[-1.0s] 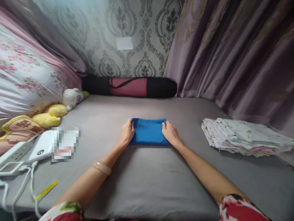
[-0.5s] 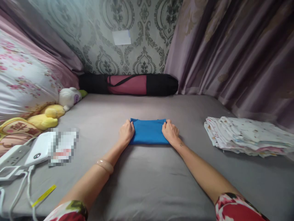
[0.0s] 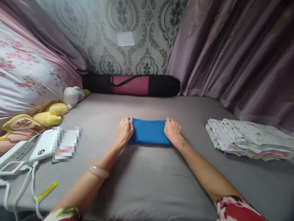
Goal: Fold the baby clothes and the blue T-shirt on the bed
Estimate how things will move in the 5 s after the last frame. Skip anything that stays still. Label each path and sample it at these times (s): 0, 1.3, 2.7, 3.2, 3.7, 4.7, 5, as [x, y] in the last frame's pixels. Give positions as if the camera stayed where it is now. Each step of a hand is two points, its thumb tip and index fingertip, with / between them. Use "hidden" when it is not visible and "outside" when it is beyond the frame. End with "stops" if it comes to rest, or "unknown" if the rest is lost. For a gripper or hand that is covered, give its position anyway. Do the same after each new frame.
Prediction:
left hand: [132, 122]/[132, 119] [147, 129]/[142, 121] [125, 119]/[129, 117] [126, 121]/[130, 118] [136, 126]/[137, 120] [143, 126]/[142, 123] unknown
right hand: [165, 122]/[165, 122] [152, 129]/[154, 122] [139, 129]/[144, 122] [129, 129]/[131, 121] [139, 126]/[141, 118] [157, 123]/[159, 122] [161, 122]/[159, 122]

